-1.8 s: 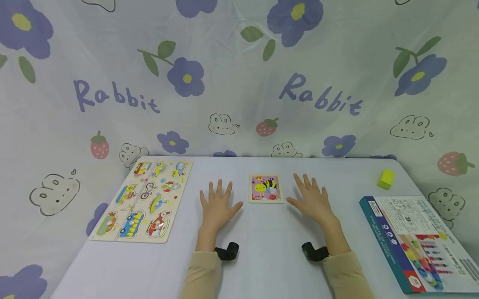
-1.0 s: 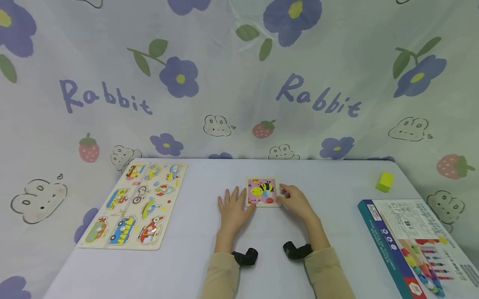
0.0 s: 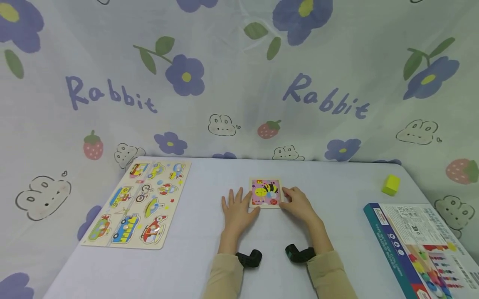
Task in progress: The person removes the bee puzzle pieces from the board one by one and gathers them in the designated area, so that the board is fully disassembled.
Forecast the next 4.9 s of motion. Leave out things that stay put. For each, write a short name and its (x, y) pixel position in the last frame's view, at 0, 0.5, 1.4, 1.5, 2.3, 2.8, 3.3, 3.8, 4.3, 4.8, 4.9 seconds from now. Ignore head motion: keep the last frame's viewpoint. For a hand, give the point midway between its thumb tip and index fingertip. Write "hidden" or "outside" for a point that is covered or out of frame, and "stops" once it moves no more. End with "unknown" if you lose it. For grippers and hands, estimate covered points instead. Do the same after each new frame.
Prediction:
right hand: (278, 197) (269, 191) (251, 186) stops

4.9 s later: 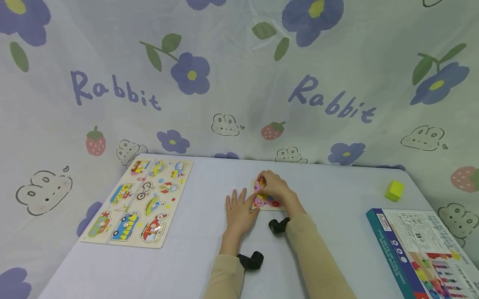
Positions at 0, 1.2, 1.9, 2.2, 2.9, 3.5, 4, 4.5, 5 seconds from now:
pink puzzle corner piece with orange mark: (260, 184) (270, 180) (290, 183) (294, 185) stops
right hand: (252, 187) (267, 178) (288, 183) (293, 184) (295, 185) (296, 185) (297, 184) (287, 182) (275, 183)

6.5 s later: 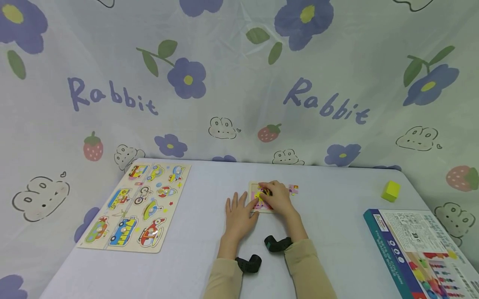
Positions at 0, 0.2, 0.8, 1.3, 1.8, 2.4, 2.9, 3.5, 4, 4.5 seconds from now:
pink puzzle edge piece with bee antennae: (265, 189) (265, 189) (265, 189) (264, 187) (266, 186) (267, 185) (270, 181) (284, 180) (299, 182) (305, 187)
right hand: (255, 190) (255, 190) (254, 191) (257, 186) (261, 185) (262, 183) (270, 177) (285, 178) (300, 179) (308, 185)

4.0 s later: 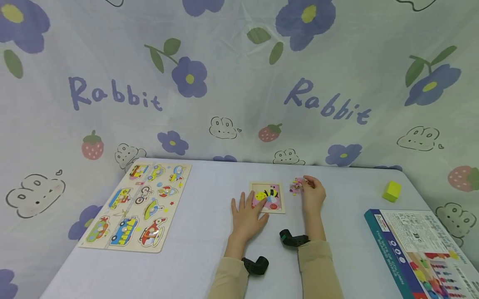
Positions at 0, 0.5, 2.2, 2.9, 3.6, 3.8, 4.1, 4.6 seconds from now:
right hand: (300, 179) (309, 185) (308, 183) (292, 179) (278, 180) (275, 182) (273, 184) (268, 189)

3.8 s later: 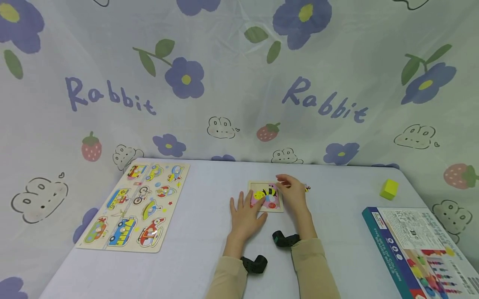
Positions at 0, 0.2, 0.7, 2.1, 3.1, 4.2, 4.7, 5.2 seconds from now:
pink puzzle corner piece with bee stripes: (273, 188) (273, 188) (273, 187) (276, 185) (285, 180) (305, 179) (314, 183) (314, 186)
right hand: (273, 181) (271, 183) (267, 188) (268, 188) (281, 179) (307, 178) (316, 181) (317, 185)

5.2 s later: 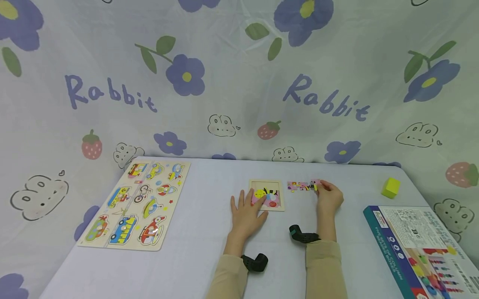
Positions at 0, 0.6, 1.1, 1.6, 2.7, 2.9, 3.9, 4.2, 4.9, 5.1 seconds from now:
right hand: (317, 184) (318, 185) (319, 185) (313, 179) (288, 176) (285, 177) (268, 180) (265, 181) (259, 185) (256, 189)

